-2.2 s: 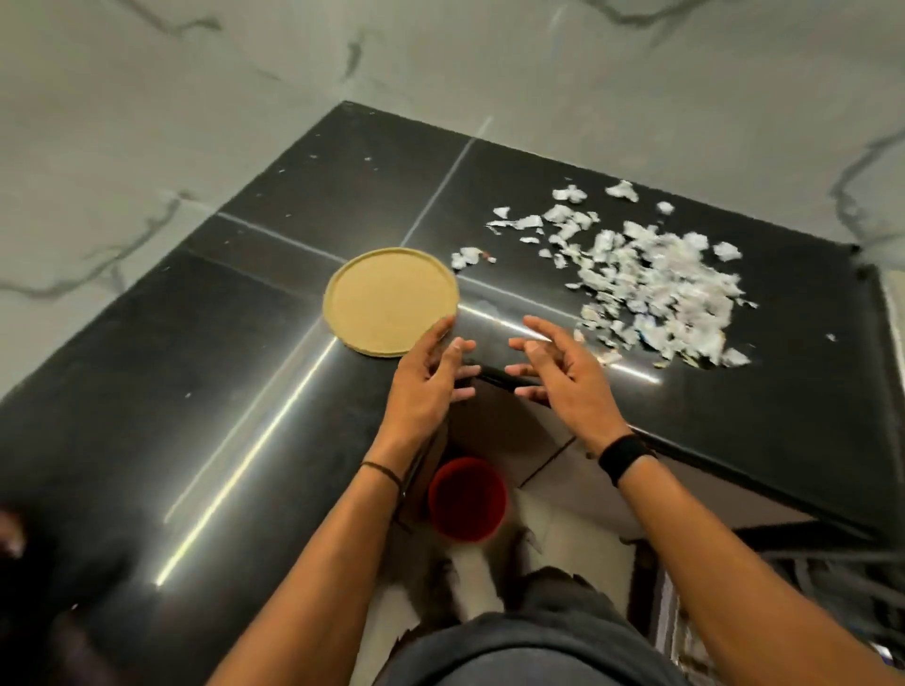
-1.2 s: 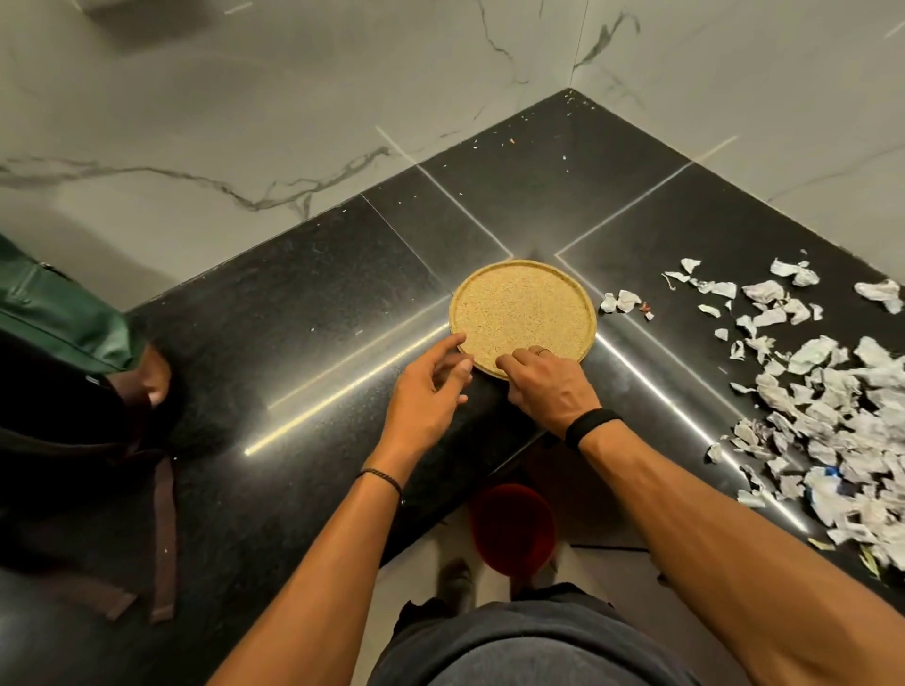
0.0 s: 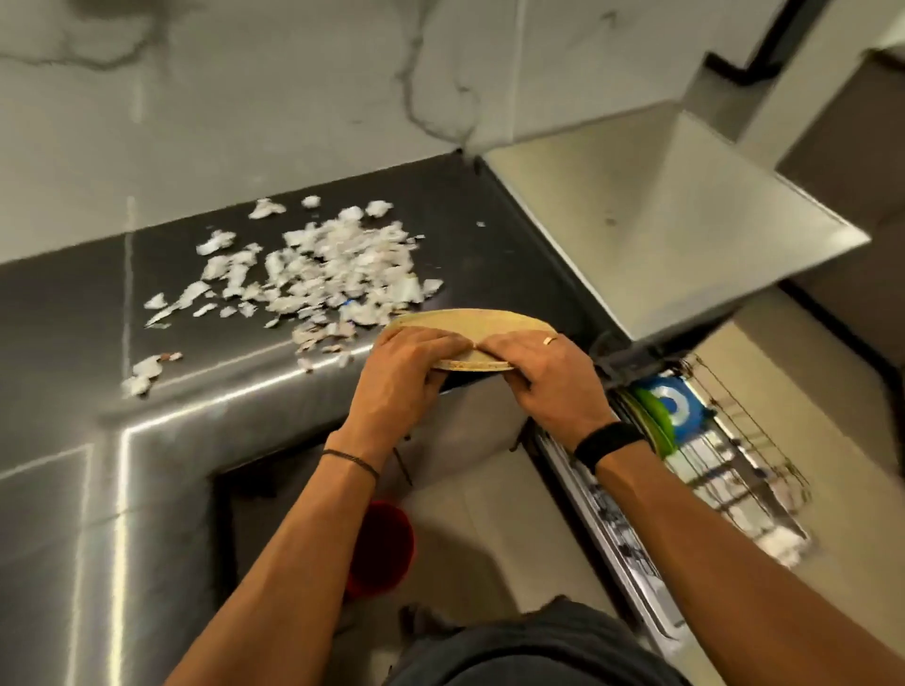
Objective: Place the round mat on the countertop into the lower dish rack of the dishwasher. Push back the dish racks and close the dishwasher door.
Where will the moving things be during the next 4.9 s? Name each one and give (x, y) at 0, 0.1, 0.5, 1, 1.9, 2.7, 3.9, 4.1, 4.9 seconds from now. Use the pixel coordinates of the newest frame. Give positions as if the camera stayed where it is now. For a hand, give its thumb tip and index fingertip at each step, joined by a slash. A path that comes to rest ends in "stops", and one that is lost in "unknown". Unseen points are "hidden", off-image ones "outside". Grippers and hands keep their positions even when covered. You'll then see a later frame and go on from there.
round tan mat: (470, 337) (534, 345) (671, 417) (631, 443) (599, 431) (627, 428) (633, 440) stops
left hand: (441, 367)/(464, 349) (511, 371)/(525, 353) (661, 417)/(667, 414) (610, 430)/(625, 434) (604, 426)/(601, 422) (642, 431)/(637, 429) outside outside outside
right hand: (507, 369)/(486, 346) (575, 380)/(552, 357) (701, 459)/(698, 430) (647, 472)/(641, 449) (612, 437)/(612, 433) (665, 450)/(660, 450) outside outside outside

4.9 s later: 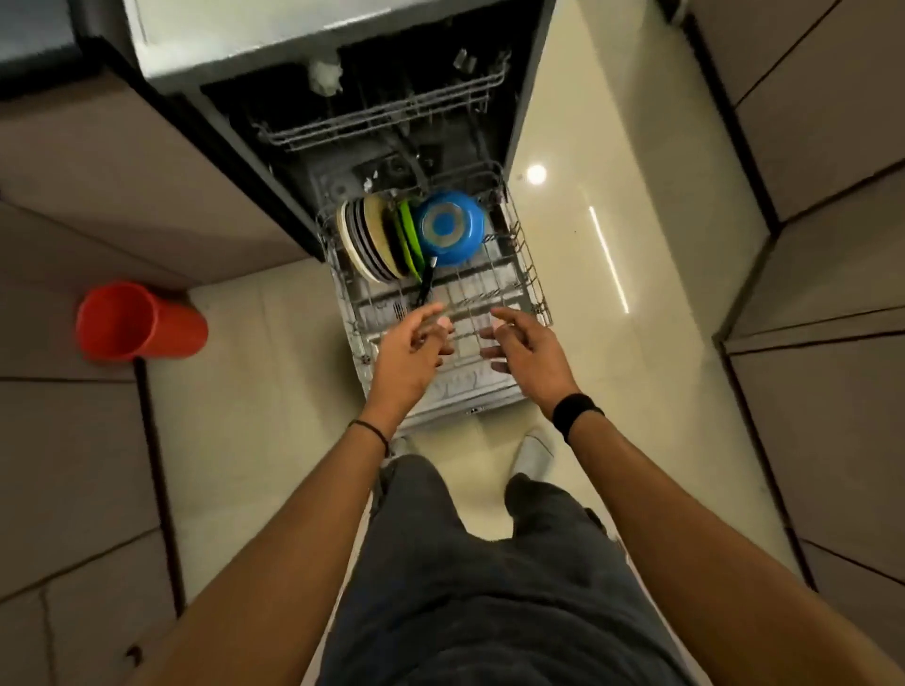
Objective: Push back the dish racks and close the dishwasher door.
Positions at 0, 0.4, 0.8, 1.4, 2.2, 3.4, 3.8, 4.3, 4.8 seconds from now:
wire dish rack with wheels: (431, 269) (431, 269) (431, 269) (437, 305) (403, 189) (414, 229) stops
steel dishwasher door: (441, 311) (441, 311) (441, 311) (441, 311) (441, 311) (441, 311) (441, 311) (441, 311) (456, 366)
left hand: (445, 322)/(445, 306) (443, 330)/(443, 321) (436, 350)/(441, 353) (438, 358)/(447, 363) (406, 240)/(415, 239) (426, 284)/(430, 275) (453, 382)/(458, 373) (451, 422)/(459, 424) (440, 411)/(447, 411)
right hand: (501, 325)/(491, 313) (480, 336)/(473, 335) (461, 352)/(456, 358) (470, 353)/(465, 361) (429, 233)/(425, 240) (449, 270)/(446, 266) (489, 372)/(484, 368) (492, 409)/(490, 416) (496, 395)/(492, 394)

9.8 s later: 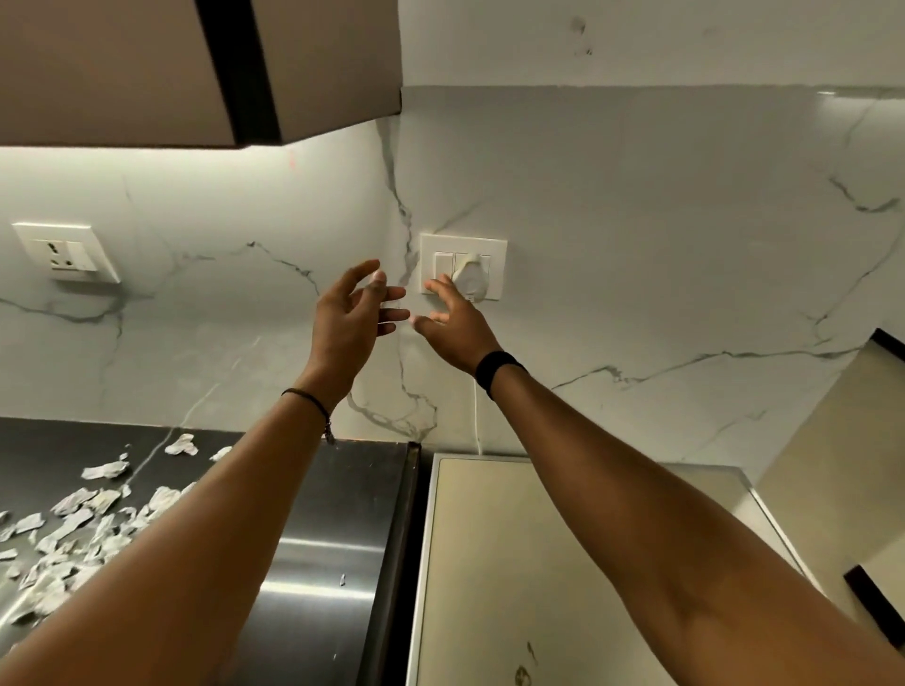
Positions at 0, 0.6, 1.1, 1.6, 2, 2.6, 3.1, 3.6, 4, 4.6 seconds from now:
left hand: (377, 276)/(377, 263) (370, 313)/(373, 298) (330, 488)/(354, 452) outside outside outside outside outside outside unknown
right hand: (411, 316)/(426, 282) (414, 327)/(434, 293) (427, 497)/(457, 435) outside outside outside outside outside outside unknown

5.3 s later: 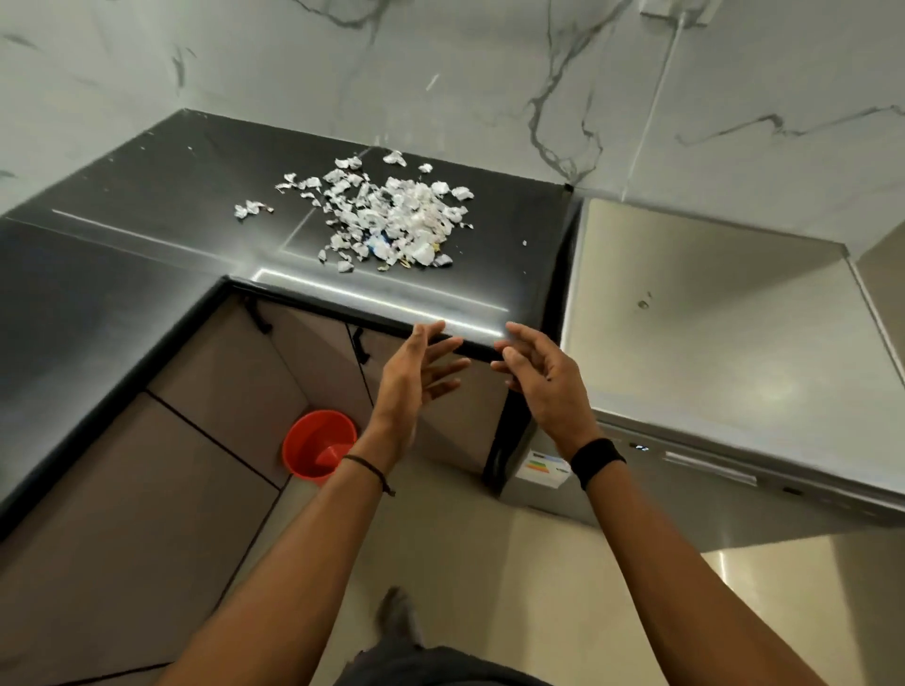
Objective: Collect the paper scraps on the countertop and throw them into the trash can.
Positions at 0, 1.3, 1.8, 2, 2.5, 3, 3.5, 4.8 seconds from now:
handful of paper scraps: hidden (436, 245) (370, 247) (361, 251) (383, 239) (391, 249) (400, 253) (371, 247)
left hand: (420, 327)/(445, 325) (367, 203)/(390, 217) (357, 212)/(386, 219) (351, 214)/(378, 225) (378, 215)/(408, 222) (376, 215)/(404, 222) (386, 223)/(412, 225) (356, 220)/(380, 222)
right hand: (508, 352)/(507, 329) (440, 248)/(439, 247) (404, 243)/(405, 239) (400, 262)/(405, 258) (387, 227)/(387, 223) (439, 255)/(439, 254) (442, 228)/(438, 222) (421, 261)/(427, 248)

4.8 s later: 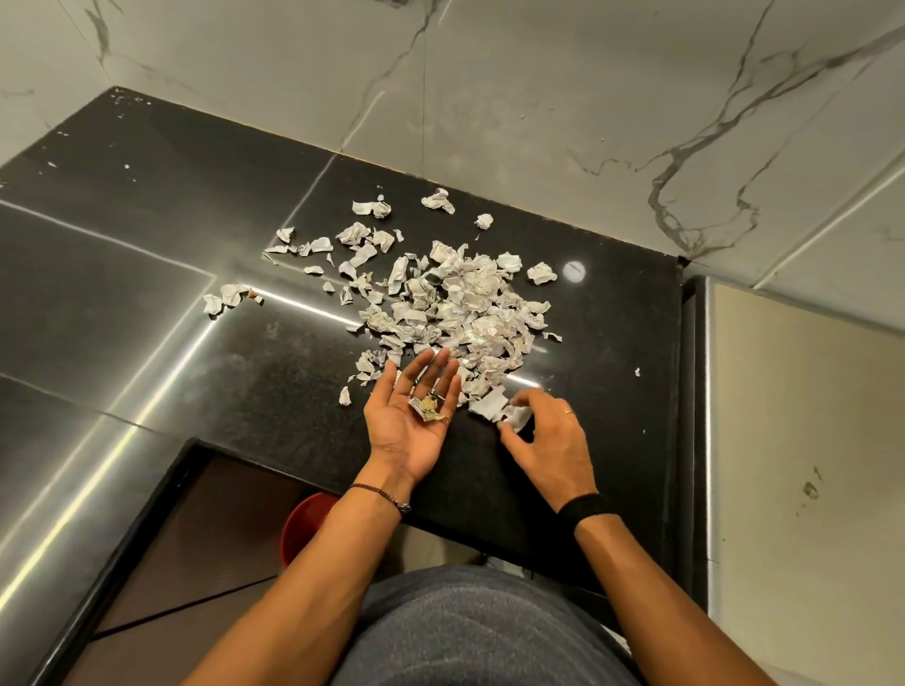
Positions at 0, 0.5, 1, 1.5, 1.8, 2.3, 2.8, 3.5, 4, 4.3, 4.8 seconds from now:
handful of paper scraps: (426, 407) (435, 410) (421, 412) (430, 428) (426, 428) (439, 426) (394, 429) (330, 423) (319, 418) (304, 421) (302, 421)
left hand: (402, 362)/(438, 360) (419, 363)/(459, 368) (403, 365)/(440, 369) (421, 377)/(459, 382) (407, 378)/(451, 383) (424, 379)/(463, 380) (373, 381)/(412, 379) (306, 379)/(349, 375) (298, 372)/(339, 367) (281, 375)/(323, 371) (294, 371)/(338, 368)
right hand: (501, 427)/(512, 407) (470, 402)/(488, 378) (488, 417)/(505, 397) (493, 421)/(500, 397) (497, 419)/(495, 410) (508, 421)/(508, 398) (439, 411)/(438, 398) (431, 432)/(431, 430) (369, 413)/(363, 402) (381, 440)/(381, 433) (307, 411)/(300, 398)

